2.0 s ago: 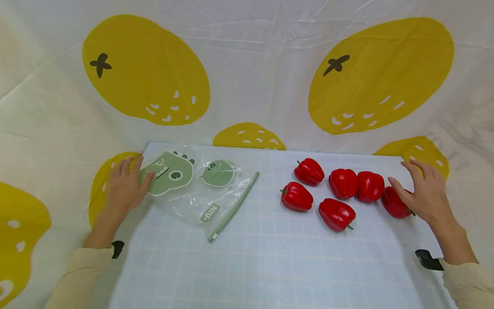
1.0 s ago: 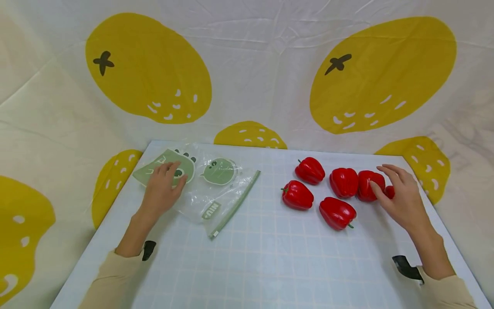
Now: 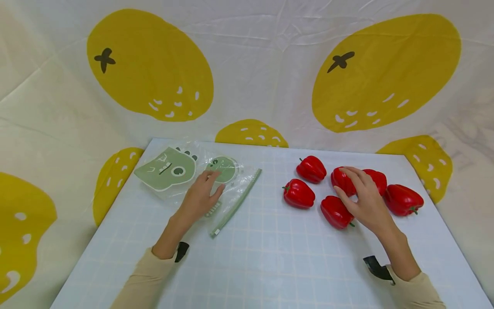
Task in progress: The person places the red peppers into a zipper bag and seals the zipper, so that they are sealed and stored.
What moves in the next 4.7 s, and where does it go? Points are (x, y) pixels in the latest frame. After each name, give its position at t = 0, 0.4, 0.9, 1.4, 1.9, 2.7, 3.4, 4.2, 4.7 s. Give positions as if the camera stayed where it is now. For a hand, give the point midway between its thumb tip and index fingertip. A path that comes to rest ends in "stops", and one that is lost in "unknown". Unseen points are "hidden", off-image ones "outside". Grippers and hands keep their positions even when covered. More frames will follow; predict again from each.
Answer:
left hand: (221, 181) (232, 190) (240, 200) (239, 200) (238, 201) (236, 194) (241, 193) (245, 194) (237, 191)
right hand: (339, 184) (323, 186) (302, 190) (294, 194) (291, 193) (289, 194) (269, 194) (249, 197) (253, 203)

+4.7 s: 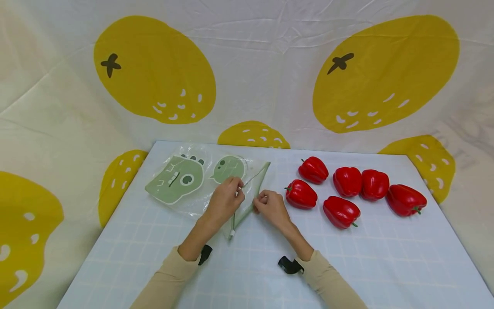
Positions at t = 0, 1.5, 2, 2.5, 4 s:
red bell pepper: (301, 194) (301, 194) (301, 194) (301, 194) (281, 192)
left hand: (240, 191) (231, 177) (232, 180) (237, 185) (242, 187)
right hand: (255, 204) (248, 212) (253, 214) (284, 195) (282, 186)

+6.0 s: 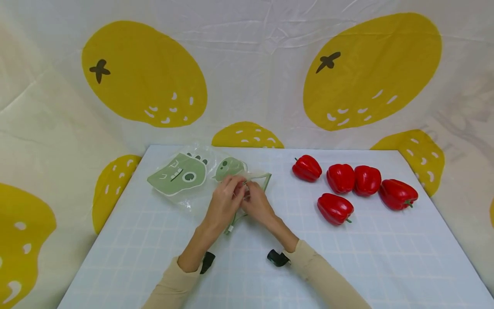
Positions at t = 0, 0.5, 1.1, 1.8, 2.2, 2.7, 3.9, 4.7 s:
red bell pepper: (235, 190) (227, 184) (226, 179) stops
red bell pepper: (335, 209) (335, 209) (335, 209) (335, 209) (335, 209) (334, 208) (328, 202) (281, 189)
right hand: (239, 195) (235, 191) (248, 193) (283, 195) (305, 196) (326, 204) (332, 201) (287, 188)

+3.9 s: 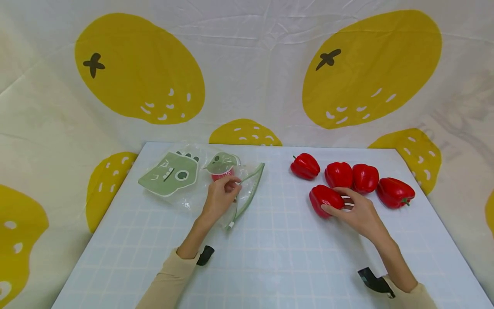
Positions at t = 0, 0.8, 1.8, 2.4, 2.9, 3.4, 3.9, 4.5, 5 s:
red bell pepper: (223, 177) (223, 177) (223, 177) (222, 172) (213, 167) (204, 164) stops
red bell pepper: (326, 201) (280, 188) (248, 185) (239, 183) (227, 178) (215, 174) stops
left hand: (240, 186) (243, 183) (245, 180) (246, 179) (246, 178) (246, 177) (246, 178) (246, 181) (243, 184)
right hand: (330, 199) (285, 186) (255, 183) (246, 183) (242, 184) (232, 182) (243, 184) (268, 178) (292, 165)

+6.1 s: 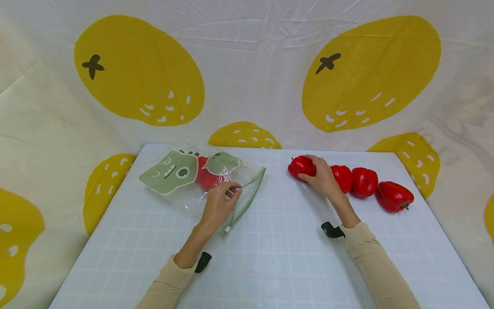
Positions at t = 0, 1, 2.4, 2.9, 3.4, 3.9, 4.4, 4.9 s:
red bell pepper: (302, 168) (273, 188) (247, 186) (240, 182) (233, 178) (227, 176) stops
right hand: (304, 167) (279, 186) (255, 187) (245, 184) (242, 185) (239, 185) (249, 187) (270, 184)

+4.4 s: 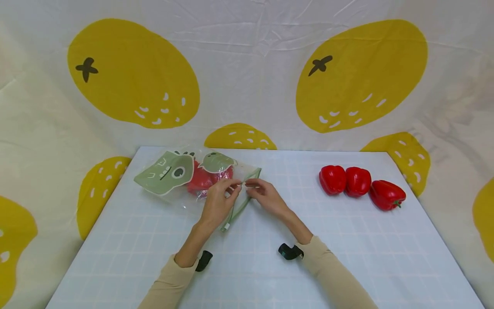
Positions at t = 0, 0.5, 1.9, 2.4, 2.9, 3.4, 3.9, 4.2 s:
right hand: (245, 188) (266, 184) (316, 171) (325, 173) (330, 176) stops

